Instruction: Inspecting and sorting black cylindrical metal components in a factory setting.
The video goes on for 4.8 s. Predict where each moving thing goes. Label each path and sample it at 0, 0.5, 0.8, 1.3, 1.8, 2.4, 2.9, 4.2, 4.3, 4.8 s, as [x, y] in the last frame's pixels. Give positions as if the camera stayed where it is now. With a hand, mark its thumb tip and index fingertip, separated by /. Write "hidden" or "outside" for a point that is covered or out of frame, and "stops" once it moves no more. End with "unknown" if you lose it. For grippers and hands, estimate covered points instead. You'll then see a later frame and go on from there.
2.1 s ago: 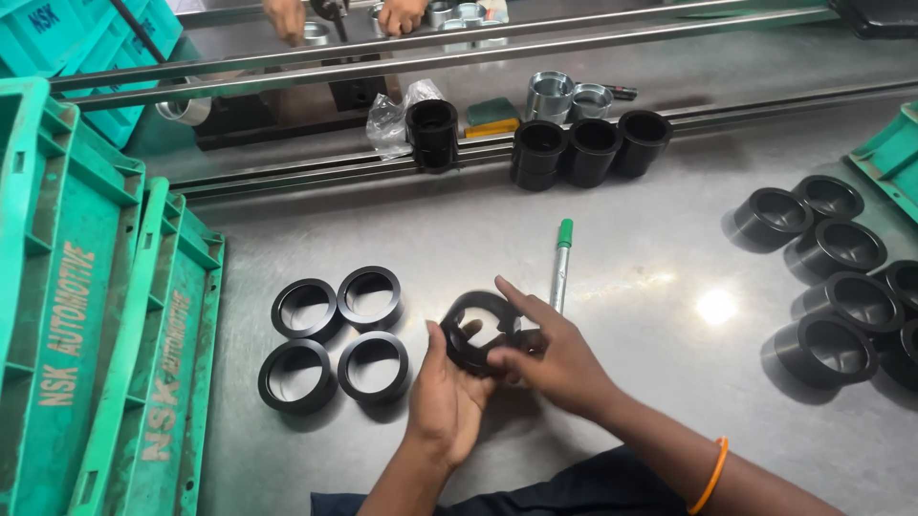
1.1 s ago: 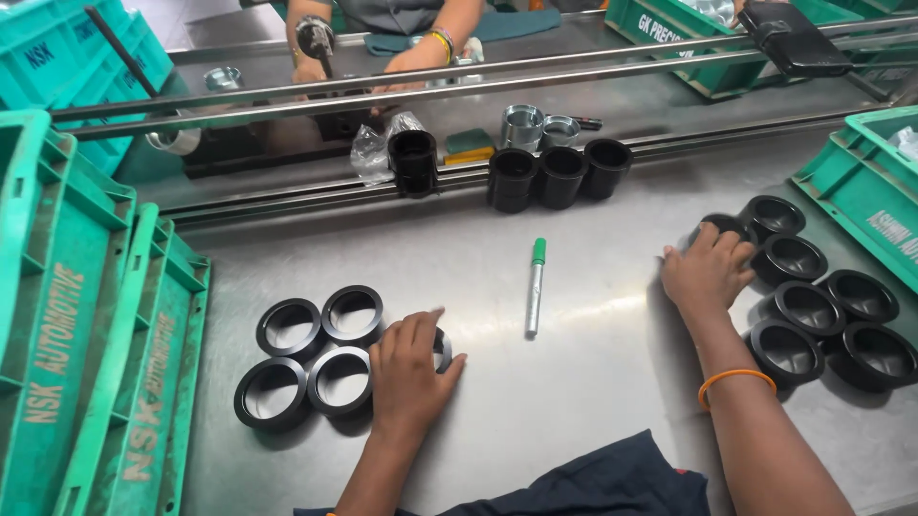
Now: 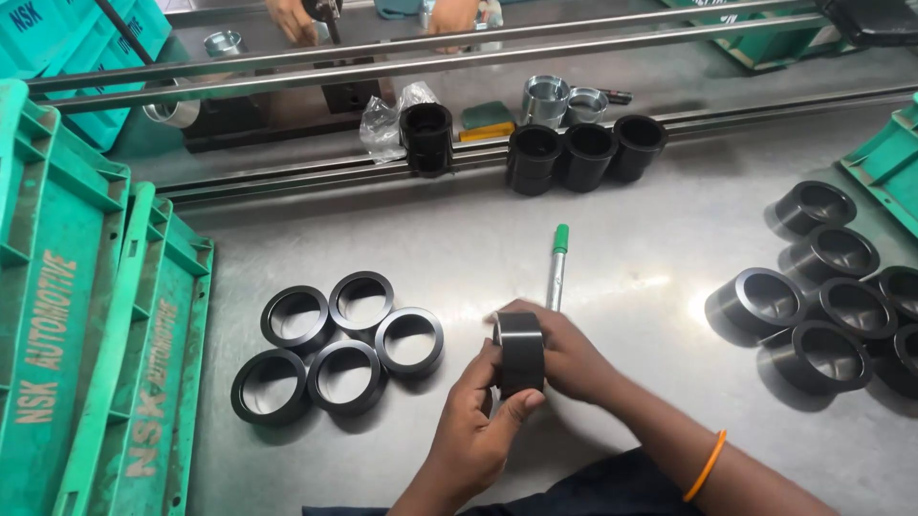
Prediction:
black metal ring: [519, 354] [526, 360] [526, 362] [521, 355] [473, 341] [465, 395] [452, 388] [402, 384] stops
black metal ring: [756, 304] [756, 304] [756, 304] [756, 304] [756, 304] [756, 304] [726, 308] [518, 363] [517, 367] [512, 356]
left hand: [542, 394]/[538, 367] [545, 400]/[543, 370] [548, 405]/[544, 374] [547, 403]/[540, 372] [417, 338]/[466, 334] [450, 366]/[432, 305] [491, 395]/[475, 341] [548, 407]/[539, 371] [543, 405]/[535, 372] [530, 385]/[526, 359]
right hand: [509, 345]/[494, 320] [509, 354]/[497, 326] [508, 356]/[494, 331] [507, 355]/[494, 333] [483, 373]/[480, 302] [547, 422]/[499, 413] [691, 297]/[730, 283] [517, 354]/[501, 343] [513, 353]/[498, 341] [512, 341]/[496, 319]

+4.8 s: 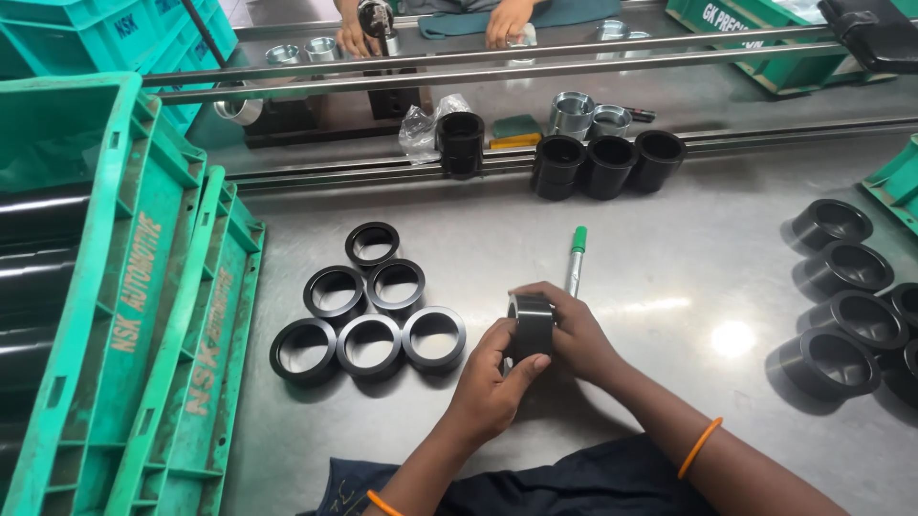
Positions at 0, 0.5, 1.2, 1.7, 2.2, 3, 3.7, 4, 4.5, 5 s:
black metal ring: [531, 327] [530, 325] [537, 331] [495, 326] [525, 317] [496, 303] [476, 295] stops
black metal ring: [846, 271] [846, 271] [846, 271] [846, 271] [846, 271] [893, 271] [694, 255] [610, 302] [585, 313] [589, 311]
left hand: [546, 355]/[543, 333] [543, 352]/[542, 332] [554, 369]/[548, 340] [444, 311]/[489, 297] [512, 295]/[480, 257] [518, 308]/[500, 281] [533, 293]/[516, 263] [561, 293]/[577, 294] [605, 343]/[600, 318] [605, 343]/[599, 331]
right hand: [530, 322]/[516, 303] [531, 322]/[516, 312] [524, 327]/[510, 301] [515, 358]/[502, 301] [556, 362]/[502, 332] [772, 265]/[863, 250] [665, 266]/[651, 238] [611, 295]/[595, 263] [577, 302]/[564, 278] [572, 314]/[557, 291]

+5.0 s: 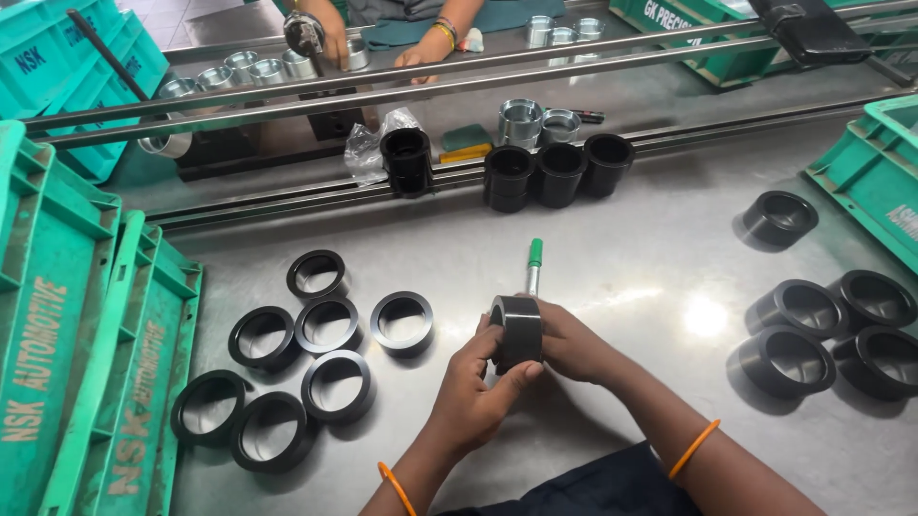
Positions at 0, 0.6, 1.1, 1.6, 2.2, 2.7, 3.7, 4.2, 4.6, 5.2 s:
black metal ring: [328, 327] [328, 327] [328, 327] [328, 327] [328, 327] [328, 327] [310, 344] [317, 336] [316, 348] [342, 337]
black metal ring: [337, 387] [337, 387] [337, 387] [337, 387] [337, 387] [337, 387] [304, 402] [294, 406] outside hidden
black metal ring: [402, 322] [402, 322] [402, 322] [402, 322] [402, 322] [368, 317] [324, 310] [332, 306] [337, 315] [359, 313]
black metal ring: [516, 333] [512, 334] [513, 336] [510, 335] [435, 338] [243, 396] [205, 454] [181, 466] hidden outside
left hand: [537, 365]/[533, 351] [541, 374]/[534, 352] [537, 370]/[534, 345] [533, 371]/[532, 339] [399, 312]/[453, 292] [377, 362]/[322, 265] [366, 402]/[346, 352] [361, 399]/[337, 363] outside outside
right hand: [511, 332]/[495, 309] [516, 331]/[504, 318] [511, 328]/[502, 294] [506, 328]/[495, 304] [484, 386]/[462, 341] [438, 383]/[427, 371] [350, 344]/[331, 326] [351, 340]/[339, 319] [353, 363]/[341, 323] [373, 364]/[371, 328]

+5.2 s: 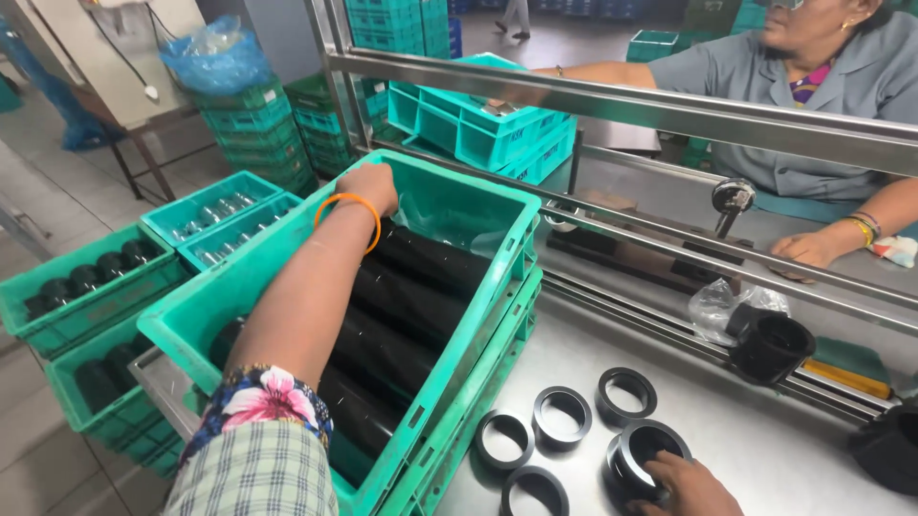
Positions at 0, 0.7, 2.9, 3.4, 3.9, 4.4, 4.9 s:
black metal ring: [494, 263] [490, 232] hidden hidden hidden hidden hidden
black metal ring: [561, 417] [561, 417] [561, 417] [561, 417] [561, 417] [561, 417] [581, 460]
black metal ring: [625, 396] [625, 396] [625, 396] [625, 396] [625, 396] [625, 396] [640, 460]
black metal ring: [503, 441] [503, 441] [503, 441] [503, 441] [503, 441] [503, 441] [532, 493]
black metal ring: [534, 496] [534, 496] [534, 496] [534, 496] [534, 496] [534, 496] outside
green crate filled with black rings: [366, 330] [366, 330] [269, 305] [330, 302] [284, 248] [335, 264] [320, 272]
green NSK Automotive crate: [473, 401] [473, 401] hidden hidden [377, 317] [421, 363] [419, 381]
left hand: [384, 193]/[383, 184] [468, 236]/[499, 221] [318, 446]/[304, 464] unknown
right hand: [632, 509]/[647, 473] [622, 482]/[644, 461] [323, 432]/[356, 438] [438, 385]/[448, 362] [373, 281]/[415, 235] [484, 404]/[521, 362] [546, 503]/[564, 439]

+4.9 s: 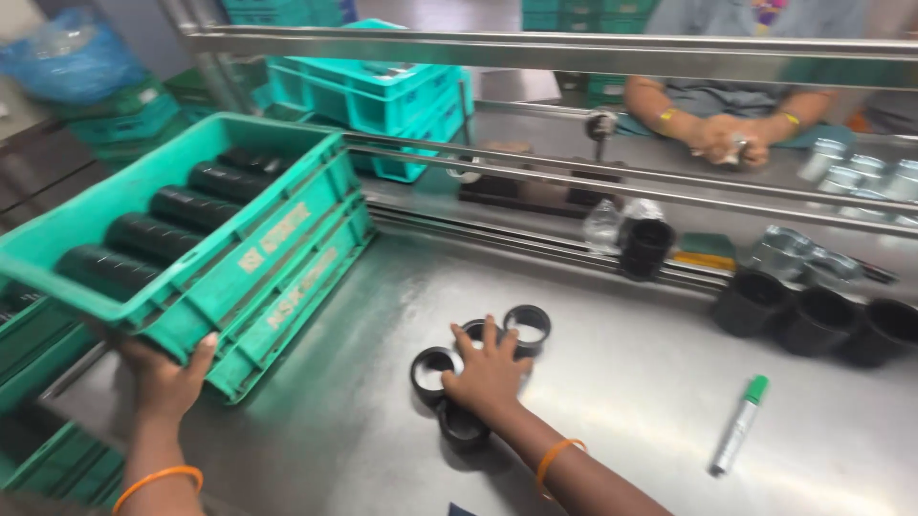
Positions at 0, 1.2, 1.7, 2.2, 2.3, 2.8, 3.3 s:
black metal ring: [478, 341] hidden hidden [544, 362] [552, 373] [559, 385] [559, 385]
black metal ring: [526, 328] hidden hidden [616, 377] [623, 391] [623, 408] [623, 408]
black metal ring: [435, 373] hidden hidden [524, 418] [532, 433] [540, 443] [540, 443]
black metal ring: [465, 423] hidden hidden [576, 450] [590, 467] [591, 473] hidden
green crate filled with black rings: [179, 229] [173, 212] stops
green NSK Automotive crate: [294, 294] [184, 371] stops
empty green NSK Automotive crate: hidden hidden hidden outside outside [361, 337] [367, 292]

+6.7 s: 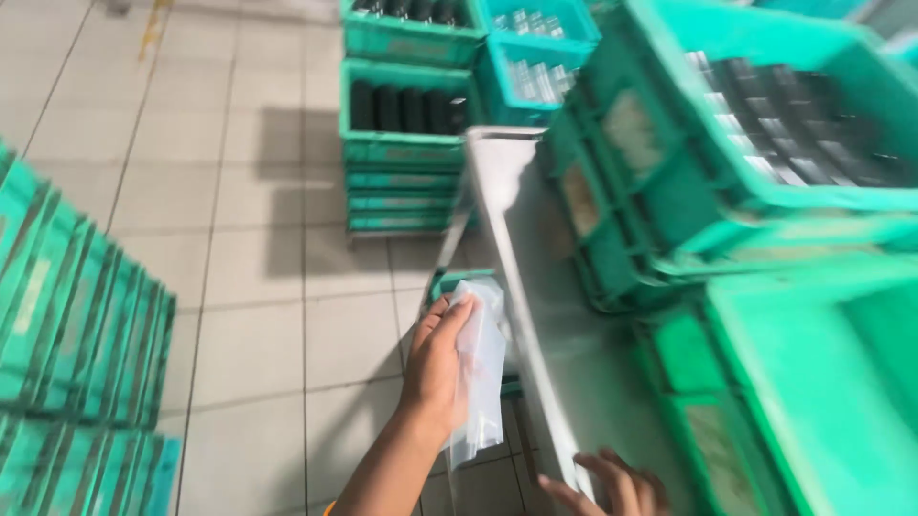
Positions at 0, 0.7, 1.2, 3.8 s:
clear plastic bag: [478, 365] outside outside hidden
left hand: [468, 303]/[473, 301] outside outside [463, 287]/[454, 283]
right hand: [564, 503]/[567, 469] outside outside unknown

